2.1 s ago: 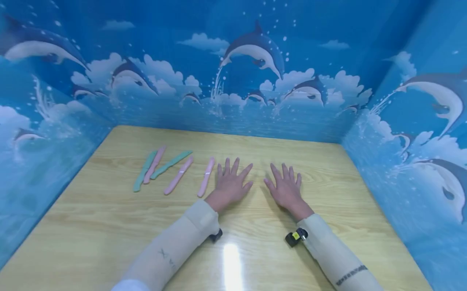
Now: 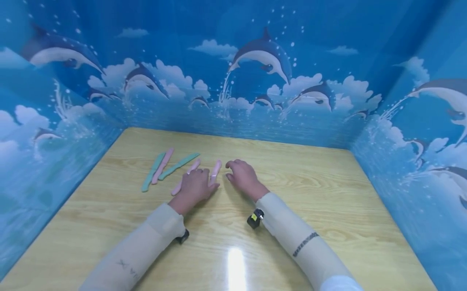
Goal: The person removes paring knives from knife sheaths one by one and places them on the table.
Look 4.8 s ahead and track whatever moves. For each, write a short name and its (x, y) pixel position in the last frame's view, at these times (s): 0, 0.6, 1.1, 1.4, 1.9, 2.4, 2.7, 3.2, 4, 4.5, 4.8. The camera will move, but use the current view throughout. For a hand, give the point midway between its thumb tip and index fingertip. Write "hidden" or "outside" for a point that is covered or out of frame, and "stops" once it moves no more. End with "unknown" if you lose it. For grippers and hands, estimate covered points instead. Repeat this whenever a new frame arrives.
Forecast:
pink-handled paring knife: (212, 180) (212, 180) (212, 182) (212, 181) (213, 181) (219, 181) (222, 182) (223, 186) (231, 191) (236, 201) (239, 204)
pink knife sheath: (217, 167) (215, 170) (214, 172) (215, 174) (219, 175) (230, 178) (237, 180) (240, 191) (248, 185) (247, 180) (243, 181)
left hand: (212, 178) (211, 184) (212, 184) (210, 185) (208, 187) (216, 183) (217, 184) (218, 186) (224, 195) (234, 209) (239, 214)
right hand: (226, 171) (218, 166) (215, 168) (216, 171) (220, 172) (233, 178) (238, 181) (241, 193) (250, 177) (248, 174) (241, 174)

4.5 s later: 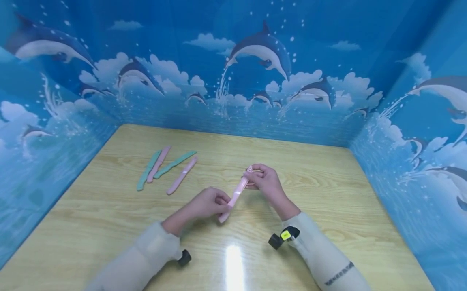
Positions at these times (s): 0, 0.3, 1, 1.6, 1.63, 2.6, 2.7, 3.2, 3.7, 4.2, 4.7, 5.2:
pink-handled paring knife: (233, 201) (236, 204) (235, 207) (235, 209) (235, 209) (230, 203) (230, 200) (231, 198) (230, 199) (234, 202) (245, 196) (246, 191)
pink knife sheath: (244, 179) (240, 180) (237, 182) (236, 182) (236, 182) (231, 177) (230, 174) (229, 170) (227, 172) (222, 181) (227, 190) (227, 190)
left hand: (231, 208) (236, 214) (237, 204) (235, 199) (235, 199) (230, 192) (230, 190) (231, 186) (231, 183) (224, 178) (220, 184) (219, 188)
right hand: (245, 173) (238, 172) (234, 172) (234, 174) (234, 174) (249, 179) (245, 185) (226, 206) (226, 209) (233, 213) (253, 199) (256, 188)

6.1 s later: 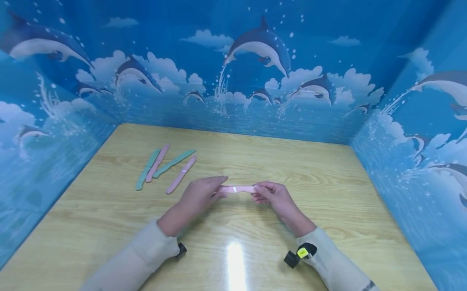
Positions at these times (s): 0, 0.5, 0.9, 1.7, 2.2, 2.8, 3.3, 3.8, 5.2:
left hand: (226, 187) (225, 191) (224, 191) (225, 193) (224, 196) (222, 200) (223, 199) (223, 195) (219, 195)
right hand: (254, 187) (253, 188) (255, 179) (244, 193) (246, 194) (247, 194) (248, 196) (249, 195) (254, 192)

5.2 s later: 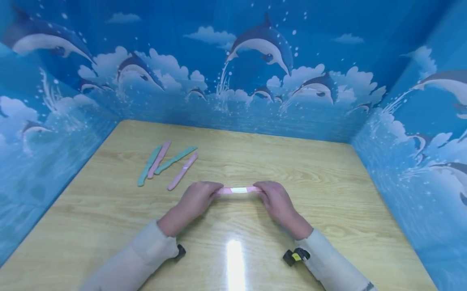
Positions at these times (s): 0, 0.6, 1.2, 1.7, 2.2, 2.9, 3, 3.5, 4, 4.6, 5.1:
pink-handled paring knife: (250, 189) (257, 189) (258, 185) (259, 185) (257, 186) (260, 187) (264, 186) (262, 184) (262, 185) (264, 182) (267, 178)
pink knife sheath: (224, 191) (221, 190) (220, 189) (221, 190) (216, 188) (217, 187) (216, 187) (218, 190) (219, 190) (228, 187) (242, 180)
left hand: (220, 192) (216, 191) (216, 192) (218, 195) (216, 189) (216, 189) (216, 188) (218, 190) (219, 190) (229, 185) (243, 179)
right hand: (255, 189) (262, 189) (264, 186) (265, 187) (264, 187) (263, 189) (263, 189) (260, 191) (259, 191) (262, 189) (264, 184)

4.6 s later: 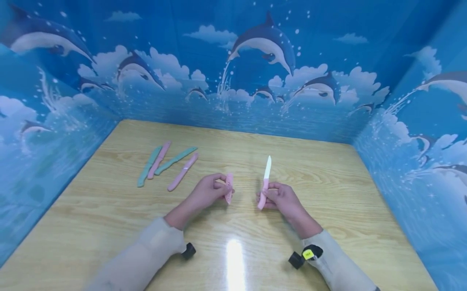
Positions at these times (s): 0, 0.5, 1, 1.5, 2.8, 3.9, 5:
pink-handled paring knife: (266, 183) (268, 179) (274, 173) (276, 170) (273, 174) stops
pink knife sheath: (229, 188) (243, 182) (255, 177) (264, 176) (267, 183) stops
left hand: (230, 186) (244, 180) (256, 176) (263, 173) (264, 176) (252, 174) (227, 191)
right hand: (263, 190) (265, 185) (271, 179) (274, 176) (275, 177) (269, 176) (248, 191)

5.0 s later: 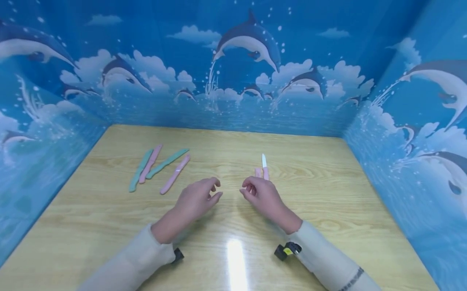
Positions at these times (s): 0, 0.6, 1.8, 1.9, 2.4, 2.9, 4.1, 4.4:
pink paring knife with sheath: (176, 175) (176, 175) (177, 171) (177, 172) (174, 177) (175, 178) (211, 190) (218, 195)
left hand: (219, 191) (201, 180) (174, 172) (174, 174) (176, 178) (175, 178) (203, 193) (208, 197)
right hand: (240, 190) (222, 178) (187, 163) (184, 165) (178, 170) (180, 170) (221, 189) (228, 196)

